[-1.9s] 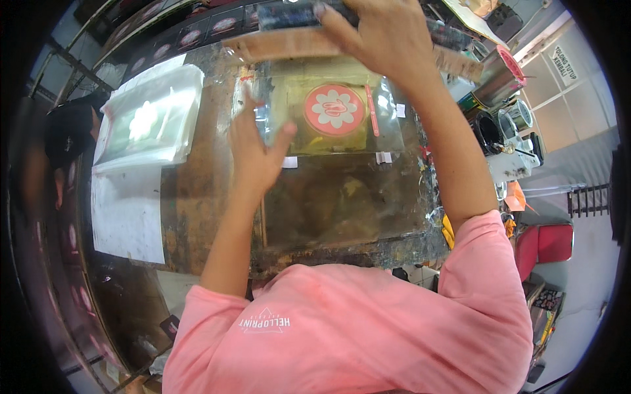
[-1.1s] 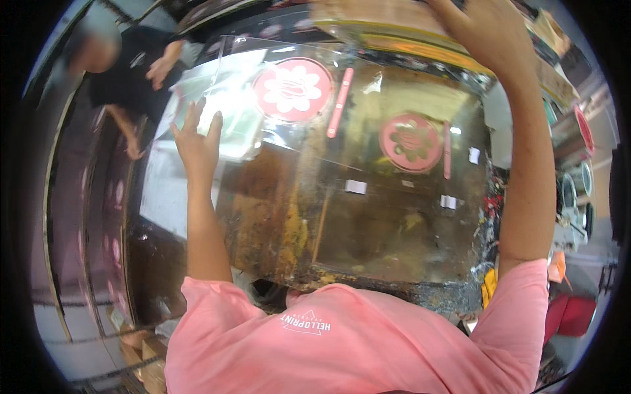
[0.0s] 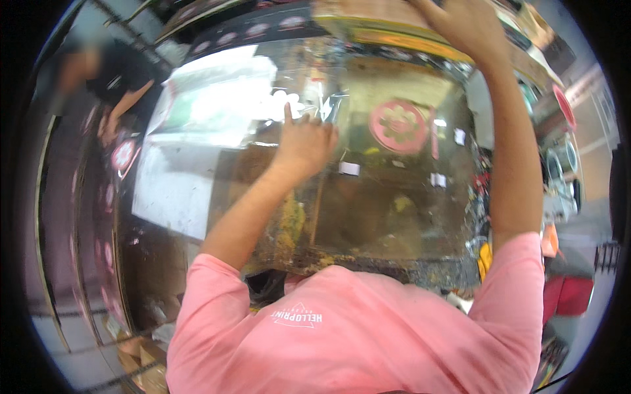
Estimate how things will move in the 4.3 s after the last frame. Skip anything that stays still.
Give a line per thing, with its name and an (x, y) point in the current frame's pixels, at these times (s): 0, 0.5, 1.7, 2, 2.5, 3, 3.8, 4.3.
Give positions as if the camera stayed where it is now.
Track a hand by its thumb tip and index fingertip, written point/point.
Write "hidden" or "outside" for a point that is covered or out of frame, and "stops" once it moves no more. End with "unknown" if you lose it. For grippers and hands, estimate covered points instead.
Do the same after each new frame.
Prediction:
wooden screen printing frame with pink mesh: (419, 34) (404, 40) (401, 117) (401, 117) (401, 117) (401, 117) (415, 32) (412, 34)
dark squeegee: hidden hidden (414, 116) (407, 75) (407, 129) (412, 165) (431, 81) (438, 11)
clear plastic sheet with flower print: (276, 106) (392, 122) hidden hidden hidden hidden (400, 119) (233, 95)
left hand: (336, 134)/(322, 127) (448, 206)/(434, 150) (358, 191)/(330, 157) (360, 195)/(333, 166) (357, 196)/(328, 168) (356, 183)/(326, 154) (393, 152)/(361, 109) (168, 111)/(158, 102)
right hand: outside/(434, 1) outside/(437, 6) (404, 119)/(397, 106) (396, 75)/(391, 66) (389, 134)/(393, 120) (386, 166)/(398, 156) outside/(440, 8) (420, 1)/outside

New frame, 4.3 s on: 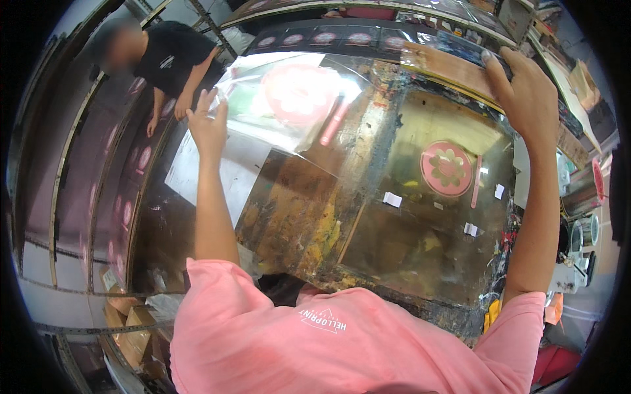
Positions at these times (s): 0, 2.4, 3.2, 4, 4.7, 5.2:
wooden screen printing frame with pink mesh: (473, 81) hidden (462, 118) (443, 163) (454, 147) (483, 88)
dark squeegee: (503, 67) hidden (487, 120) (451, 151) (459, 195) (523, 75)
left hand: (224, 101)/(216, 89) (473, 252)/(472, 203) (420, 135)/(400, 107) (388, 230)/(371, 191) (404, 192)/(378, 152) (409, 216)/(385, 171)

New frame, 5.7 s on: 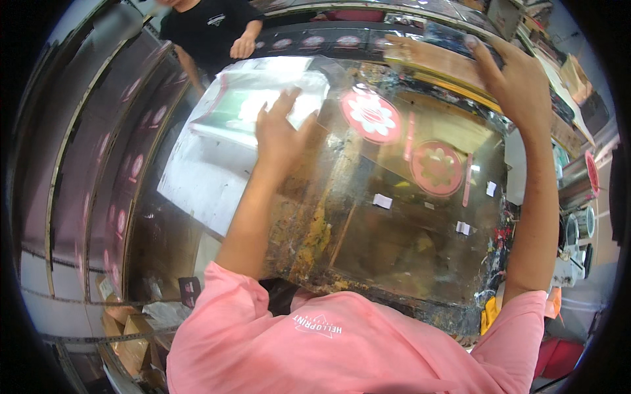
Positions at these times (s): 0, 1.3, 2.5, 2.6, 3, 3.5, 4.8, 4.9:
wooden screen printing frame with pink mesh: (463, 77) (466, 81) hidden hidden (443, 85) (439, 157) (445, 152) (446, 150)
dark squeegee: (498, 61) (506, 67) hidden hidden hidden (447, 186) (451, 201) (454, 197)
clear plastic sheet with flower print: (360, 110) (175, 95) hidden hidden hidden hidden hidden hidden
clear plastic sheet with flower print: (256, 106) (299, 111) (432, 166) (432, 167) (439, 169) hidden hidden hidden
left hand: (316, 115)/(298, 92) (342, 132)/(336, 125) (463, 252)/(461, 203) (463, 251)/(460, 204) (459, 215)/(449, 184) (389, 220)/(366, 179) (394, 207)/(368, 170) (399, 194)/(370, 158)

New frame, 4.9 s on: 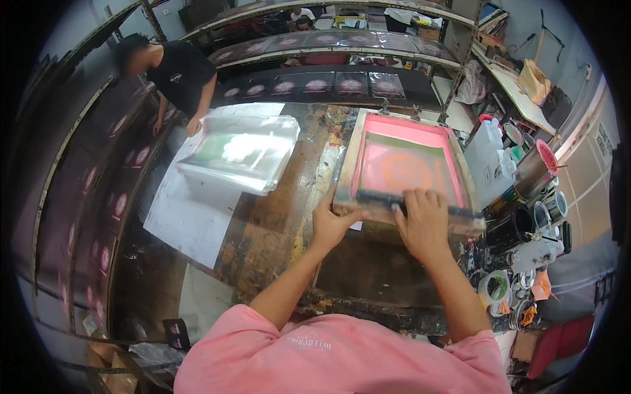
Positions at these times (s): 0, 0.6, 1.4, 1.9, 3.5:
wooden screen printing frame with pink mesh: (409, 169) (427, 110) (413, 114) (414, 114) (375, 108)
dark squeegee: (419, 207) (445, 92) (444, 96) (444, 97) hidden
clear plastic sheet with flower print: hidden (400, 182) (253, 137) (209, 119) hidden
clear plastic sheet with flower print: (240, 150) (240, 150) (242, 150) (244, 151) (396, 188)
left hand: (371, 211)/(343, 185) (383, 213)/(361, 181) (222, 147)/(201, 144) (260, 167)/(253, 168) (435, 265)/(432, 220)
right hand: (396, 210)/(410, 198) (412, 81)/(438, 89) (421, 84)/(446, 89) (423, 84)/(445, 83) (412, 67)/(437, 73)

